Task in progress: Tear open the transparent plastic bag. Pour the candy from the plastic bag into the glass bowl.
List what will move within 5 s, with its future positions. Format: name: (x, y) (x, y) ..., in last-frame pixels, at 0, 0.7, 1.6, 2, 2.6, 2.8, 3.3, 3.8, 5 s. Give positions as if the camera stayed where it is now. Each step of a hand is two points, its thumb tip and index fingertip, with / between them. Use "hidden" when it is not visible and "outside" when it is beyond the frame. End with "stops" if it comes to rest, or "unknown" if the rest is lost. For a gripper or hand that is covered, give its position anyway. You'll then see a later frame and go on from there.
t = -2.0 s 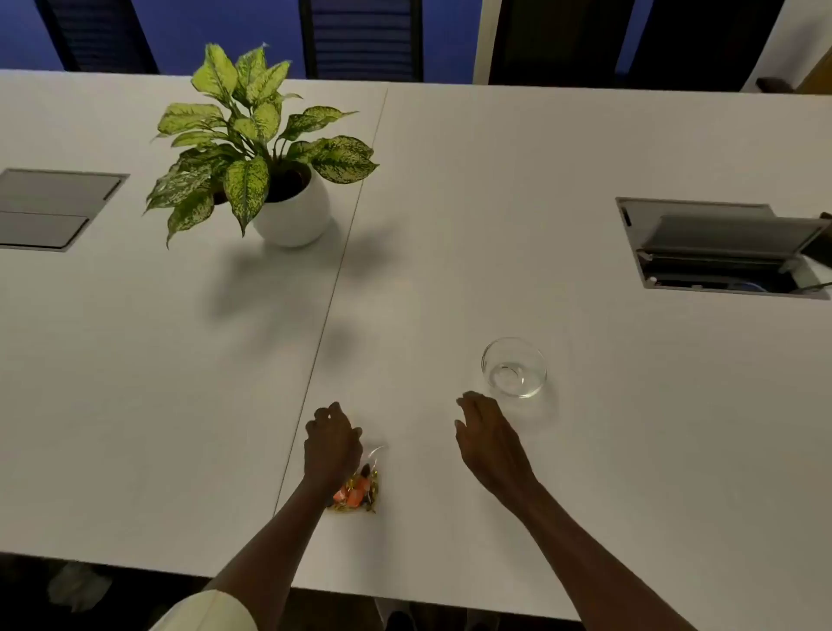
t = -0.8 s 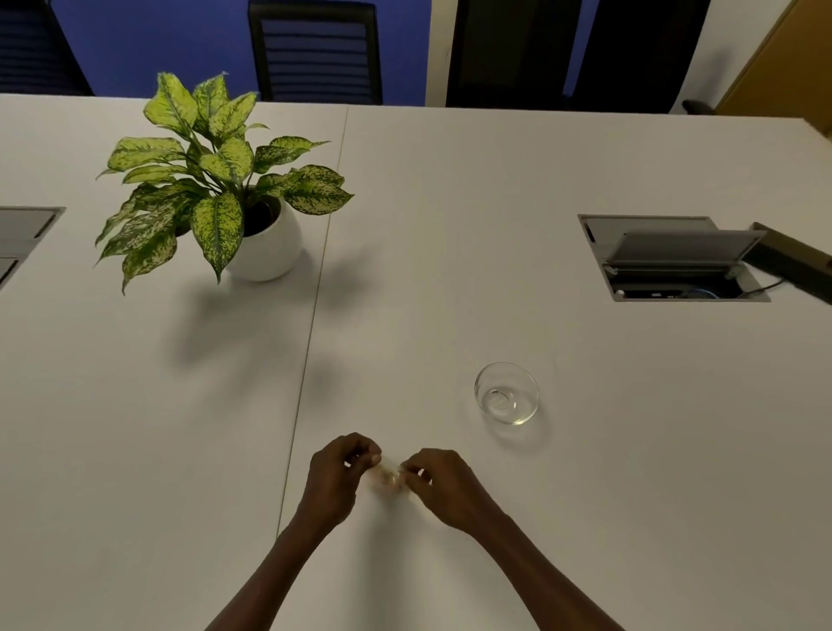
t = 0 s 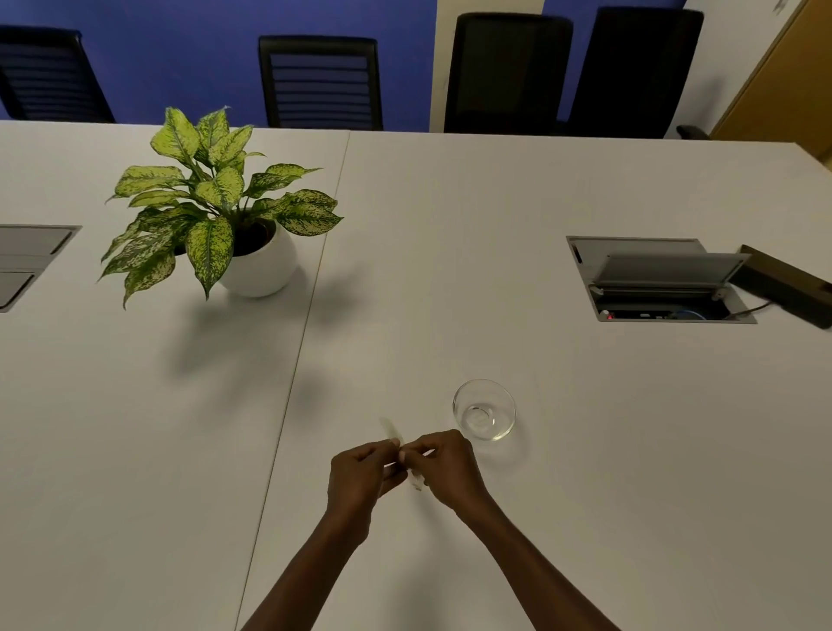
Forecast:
transparent plastic bag: (404, 454) (414, 440) (427, 437) (433, 429) (440, 423) (439, 423) (442, 419) (451, 419) (464, 434)
colorful wrapped candies: hidden hidden hidden hidden hidden hidden hidden (449, 411) (461, 446)
left hand: (394, 447)/(406, 448) (404, 434)/(419, 434) (422, 424)/(436, 431) (426, 422)/(438, 424) (433, 410)/(446, 416) (434, 407)/(447, 414) (431, 407)/(437, 411) (424, 412)/(428, 420) (417, 425)/(424, 431)
right hand: (402, 454)/(398, 459) (408, 444)/(413, 439) (431, 424)/(429, 434) (430, 416)/(431, 417) (445, 412)/(437, 416) (444, 409)/(435, 416) (452, 403)/(452, 411) (480, 397)/(484, 406) (475, 431)/(477, 429)

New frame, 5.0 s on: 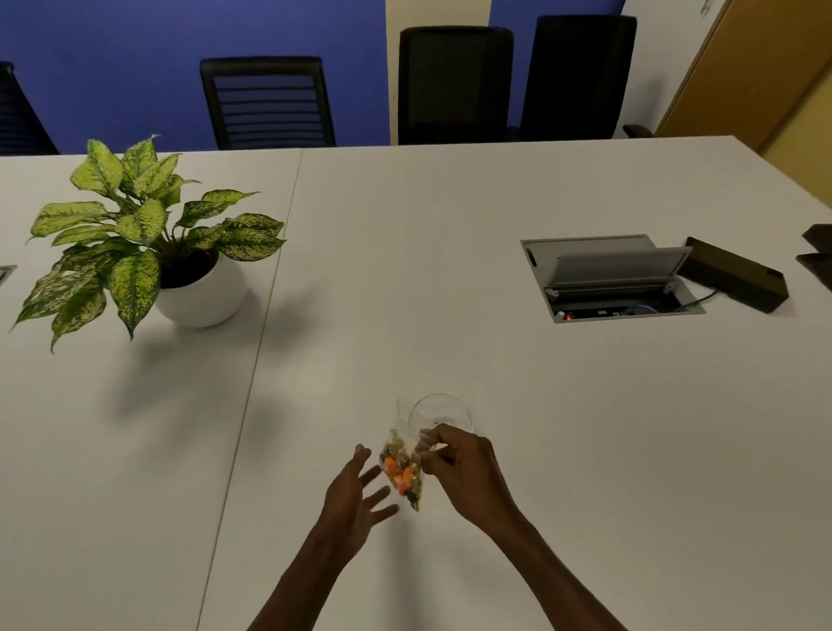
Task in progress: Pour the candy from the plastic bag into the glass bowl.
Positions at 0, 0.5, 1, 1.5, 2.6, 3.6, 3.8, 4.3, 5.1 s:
transparent plastic bag: (406, 458) (436, 456) (442, 440) (440, 431) (440, 420) (436, 437) (434, 426) (417, 425) (387, 447)
colorful wrapped candies: (403, 471) (431, 468) (442, 451) (440, 440) (441, 435) stops
left hand: (365, 451)/(376, 455) (415, 465)/(425, 462) (434, 461)/(438, 460) (429, 441)/(431, 443) (419, 411)/(421, 417) (414, 463)/(405, 455) (408, 456)/(398, 452) (420, 454)/(413, 454) (365, 478)/(365, 474)
right hand: (418, 453)/(419, 451) (456, 425)/(455, 429) (454, 411)/(454, 415) (454, 408)/(456, 416) (458, 407)/(461, 422) (467, 408)/(464, 405) (461, 401)/(460, 398) (451, 401)/(453, 395) (403, 459)/(415, 434)

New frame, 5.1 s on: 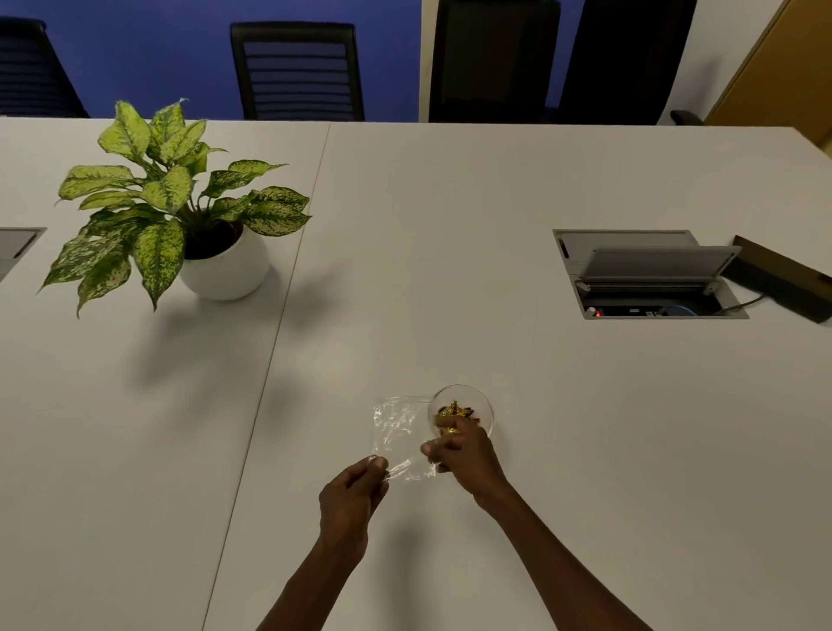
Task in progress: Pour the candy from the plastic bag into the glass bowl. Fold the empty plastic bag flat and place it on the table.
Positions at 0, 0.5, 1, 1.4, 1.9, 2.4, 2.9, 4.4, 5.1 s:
transparent plastic bag: (406, 437) (373, 496) (353, 517) (337, 534) (329, 538) (324, 547) (323, 553) stops
left hand: (382, 467)/(381, 463) (351, 511)/(337, 493) (321, 561)/(317, 530) (304, 576)/(299, 543) (299, 581)/(298, 529) (301, 586)/(297, 523) (295, 590)/(294, 524) (270, 576)/(291, 530) (279, 566)/(292, 519)
right hand: (422, 451)/(434, 426) (394, 511)/(395, 465) (370, 557)/(366, 536) (356, 562)/(357, 514) (338, 575)/(339, 518) (332, 581)/(328, 521) (329, 592)/(328, 528) (354, 592)/(344, 551) (351, 599)/(346, 565)

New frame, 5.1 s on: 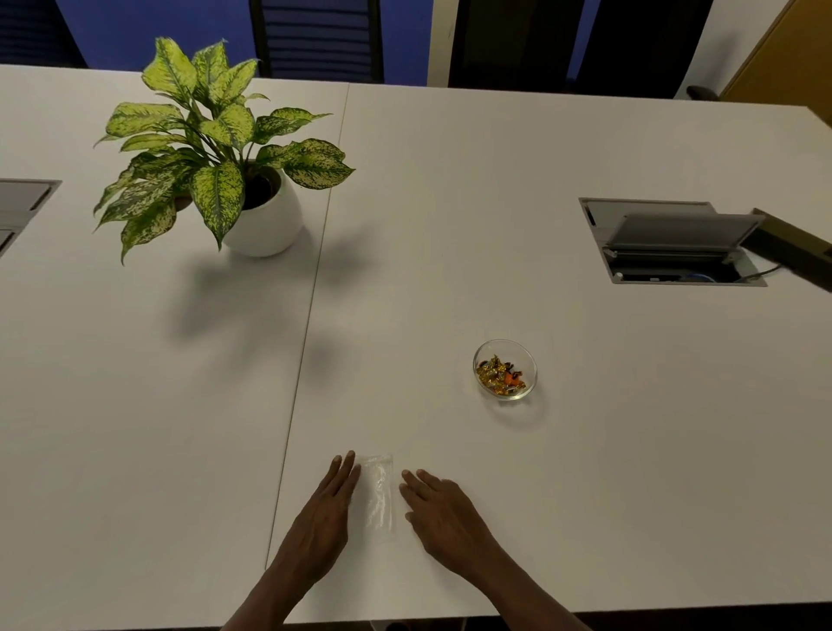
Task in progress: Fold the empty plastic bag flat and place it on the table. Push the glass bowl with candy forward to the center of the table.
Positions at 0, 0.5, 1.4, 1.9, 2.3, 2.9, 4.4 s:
colorful wrapped candies: (501, 376) (501, 376) (505, 373) (503, 371) (490, 328) (467, 251) (452, 242)
small glass bowl: (504, 371) (504, 371) (509, 368) (508, 366) (493, 321) (469, 244) (454, 235)
left hand: (342, 500)/(352, 458) (437, 412)/(433, 400) (479, 364)/(486, 380) (482, 368)/(488, 379) (464, 323)/(469, 329) (444, 243)/(446, 250) (430, 226)/(428, 248)
right hand: (410, 531)/(403, 501) (515, 433)/(517, 446) (536, 363)/(537, 377) (536, 365)/(539, 382) (521, 323)/(536, 334) (494, 244)/(502, 257) (480, 235)/(480, 249)

